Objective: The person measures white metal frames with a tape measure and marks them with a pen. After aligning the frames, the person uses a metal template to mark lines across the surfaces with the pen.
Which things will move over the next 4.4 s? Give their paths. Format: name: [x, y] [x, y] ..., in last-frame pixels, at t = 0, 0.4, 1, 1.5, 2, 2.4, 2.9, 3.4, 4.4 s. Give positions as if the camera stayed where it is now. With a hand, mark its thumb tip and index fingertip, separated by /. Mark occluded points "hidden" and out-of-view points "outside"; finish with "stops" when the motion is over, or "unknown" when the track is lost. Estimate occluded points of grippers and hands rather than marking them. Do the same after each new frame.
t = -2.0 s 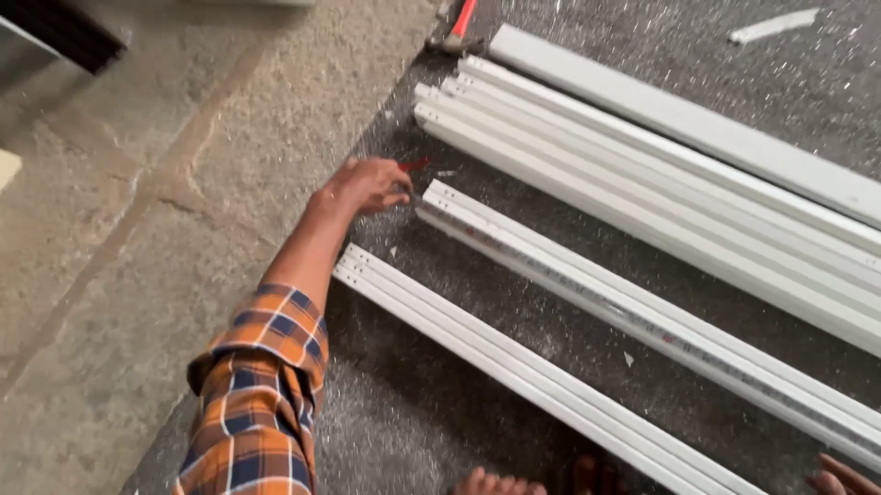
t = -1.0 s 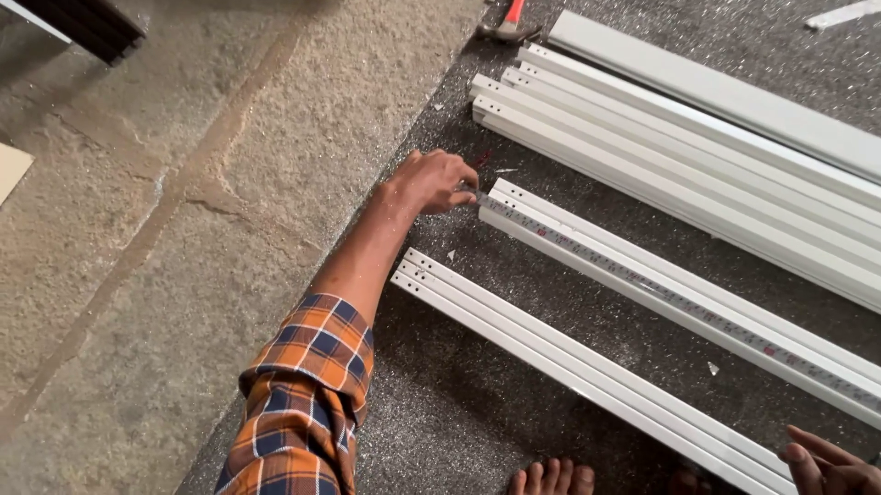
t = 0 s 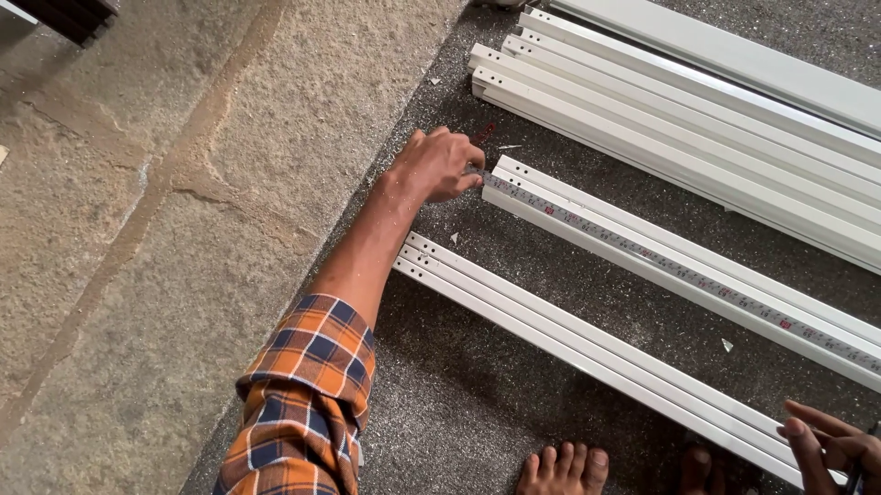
black and silver pen: [854, 476] outside [866, 276] [649, 285] [624, 284] [619, 287] [583, 265] [574, 263] [540, 246]
tape measure: [674, 268] [678, 277] [709, 288] [550, 213] [549, 208] [548, 206] [524, 192] [514, 189] [494, 178]
left hand: [478, 183]/[478, 168] [472, 183]/[481, 176] [466, 178]/[479, 164] [453, 173]/[466, 166] stops
right hand: [801, 414]/[819, 453] [812, 404]/[841, 431] [663, 469]/[671, 433] [602, 261]/[594, 251] [595, 274]/[584, 241] [595, 279]/[582, 240] [562, 264]/[553, 225] [552, 261]/[541, 220] [525, 241]/[510, 204]

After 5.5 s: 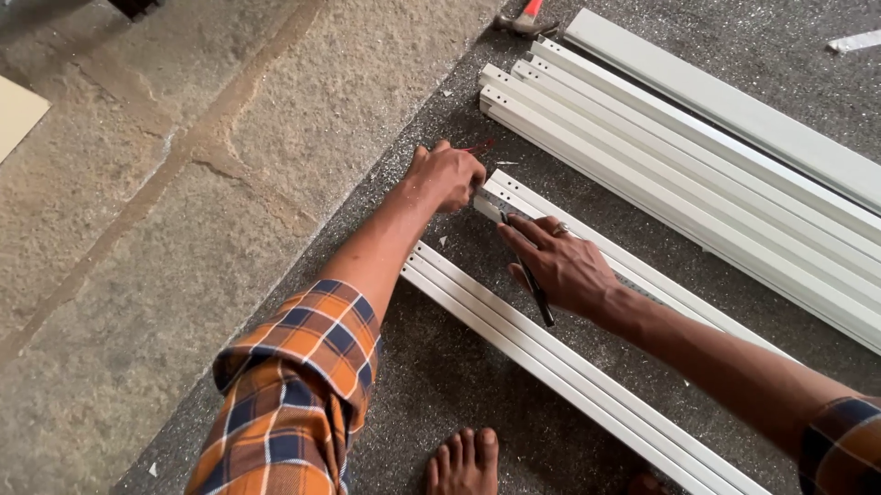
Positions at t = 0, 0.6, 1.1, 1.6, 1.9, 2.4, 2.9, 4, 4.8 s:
black and silver pen: [529, 272] [516, 266] [513, 262] [510, 261] [511, 261] [512, 260] [516, 263] [518, 260] [521, 257]
right hand: [515, 267]/[506, 231] [500, 259]/[492, 224] [494, 256]/[489, 220] stops

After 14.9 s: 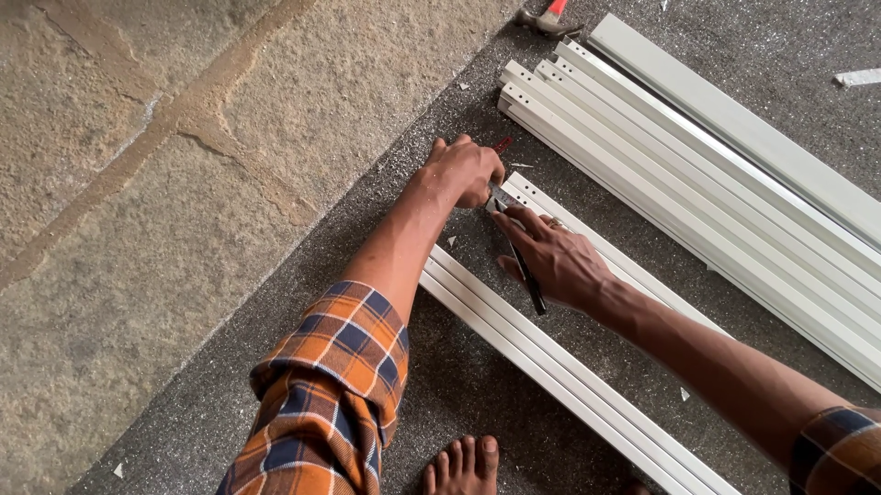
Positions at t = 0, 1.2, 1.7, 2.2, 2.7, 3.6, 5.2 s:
black and silver pen: [522, 260] [774, 361] [639, 363] [594, 352] [576, 343] [565, 339] hidden
tape measure: [504, 195] [652, 321] [711, 360] [693, 366] [672, 352] [673, 351] hidden
right hand: [500, 264]/[497, 218] [687, 308]/[687, 277] [607, 318]/[610, 309] [576, 299]/[592, 292] [553, 297]/[563, 284] [551, 303]/[562, 282] unknown

